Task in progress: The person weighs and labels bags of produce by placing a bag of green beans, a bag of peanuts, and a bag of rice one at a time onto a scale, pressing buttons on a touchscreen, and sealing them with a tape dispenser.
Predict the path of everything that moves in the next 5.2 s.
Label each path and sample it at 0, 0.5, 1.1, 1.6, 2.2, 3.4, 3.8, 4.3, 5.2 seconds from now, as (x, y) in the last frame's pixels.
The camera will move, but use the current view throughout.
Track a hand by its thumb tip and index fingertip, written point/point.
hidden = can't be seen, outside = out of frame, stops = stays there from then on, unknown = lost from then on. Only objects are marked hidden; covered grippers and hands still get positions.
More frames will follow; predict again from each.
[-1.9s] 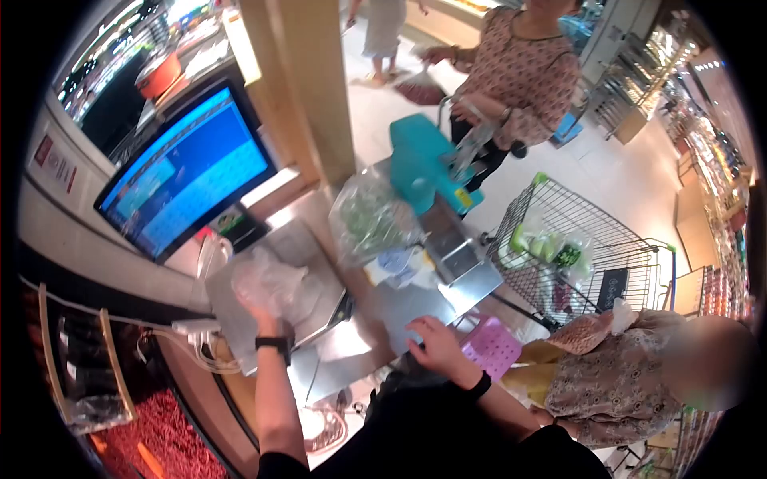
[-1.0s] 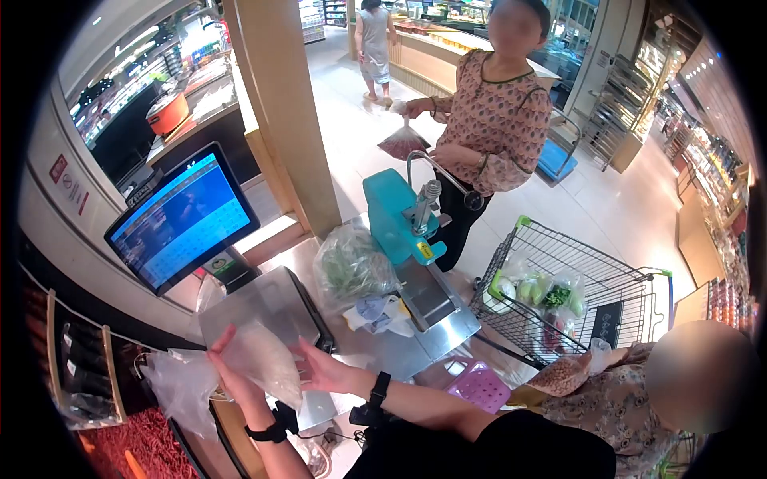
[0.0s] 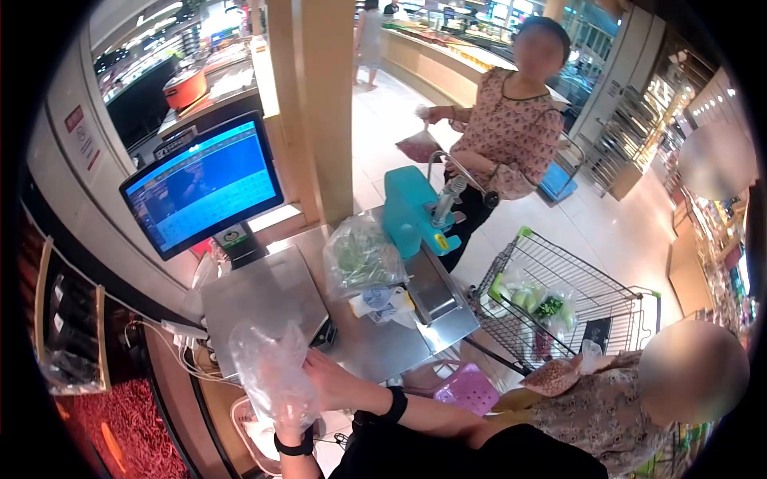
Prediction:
clear plastic bag of white rice: (274, 369) (343, 354) (254, 323) (246, 318) (255, 312) (255, 312) (255, 312) (255, 312) (283, 325)
left hand: (300, 369)/(294, 350) (314, 362)/(297, 325) (260, 342)/(259, 336) (253, 354)/(256, 345) (262, 392)/(264, 394) (257, 411)/(262, 413) (259, 416)/(265, 417) (260, 415)/(265, 418) (271, 371)/(317, 359)
right hand: (302, 404)/(288, 354) (309, 370)/(292, 359) (242, 307)/(235, 309) (264, 311)/(239, 310) (349, 331)/(350, 322) (214, 197)/(205, 192) (210, 197)/(198, 192) (233, 229)/(209, 221) (280, 306)/(269, 298)

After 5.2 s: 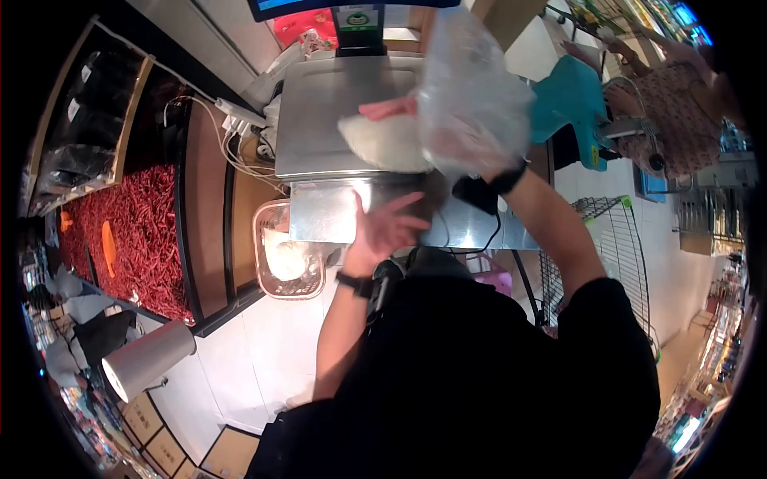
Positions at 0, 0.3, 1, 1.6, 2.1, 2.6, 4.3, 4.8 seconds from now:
clear plastic bag of white rice: (407, 138) (470, 213) (438, 248) (486, 245) (507, 229) (558, 213) (517, 199) (288, 330)
left hand: (353, 187)/(417, 195) (427, 176)/(455, 164) (351, 217)/(391, 196) (449, 210)/(490, 209) (466, 220)/(494, 209) (546, 207)/(547, 194) (511, 219)/(523, 201) (252, 336)/(257, 302)
right hand: (420, 113)/(406, 98) (516, 178)/(509, 147) (472, 195)/(427, 184) (496, 230)/(457, 219) (521, 213)/(500, 200) (590, 224)/(587, 211) (506, 176)/(496, 162) (270, 319)/(274, 309)

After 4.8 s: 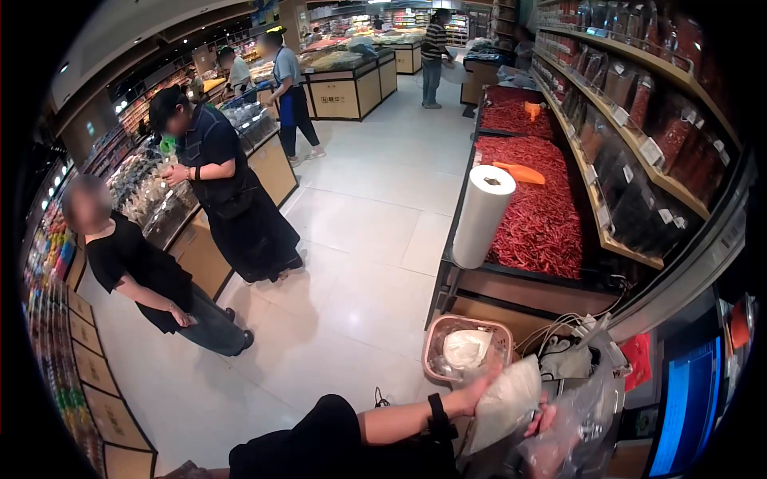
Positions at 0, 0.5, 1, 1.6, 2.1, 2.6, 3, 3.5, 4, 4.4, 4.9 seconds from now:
clear plastic bag of white rice: (513, 405) (527, 298) (541, 225) (528, 222) (518, 224) (539, 233) (573, 278) (595, 450) (595, 459) (621, 437) (613, 446)
left hand: (503, 366)/(526, 378) (478, 268)/(505, 261) (487, 245)/(525, 226) (483, 246)/(512, 214) (452, 255)/(510, 211) (495, 249)/(530, 234) (510, 292)/(560, 288) (562, 452)/(572, 448) (582, 460)/(588, 453) (613, 433)/(614, 427) (608, 441)/(606, 439)
right hand: (551, 411)/(544, 407) (592, 239)/(576, 245) (598, 147)/(587, 153) (599, 143)/(587, 143) (595, 142)/(584, 141) (606, 154)/(593, 160) (632, 279)/(639, 261) (590, 467)/(610, 461) (605, 476)/(609, 473) (634, 446)/(637, 442) (630, 462)/(632, 454)

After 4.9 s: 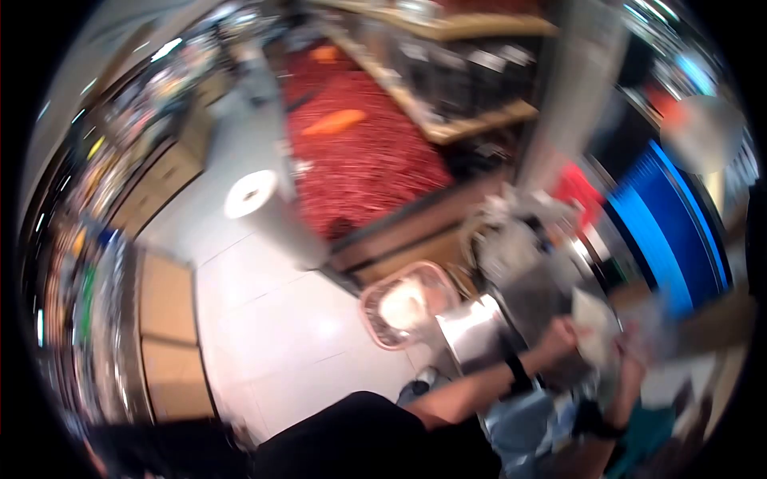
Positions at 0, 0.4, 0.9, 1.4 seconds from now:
clear plastic bag of white rice: (599, 328) (607, 322) (611, 309) (610, 317)
left hand: (587, 329)/(584, 326) (589, 322)/(579, 306) (564, 316)/(560, 318) (559, 323)/(557, 320)
right hand: (633, 332)/(629, 321) (643, 305)/(642, 299) (642, 286)/(643, 273) (640, 294)/(647, 275)

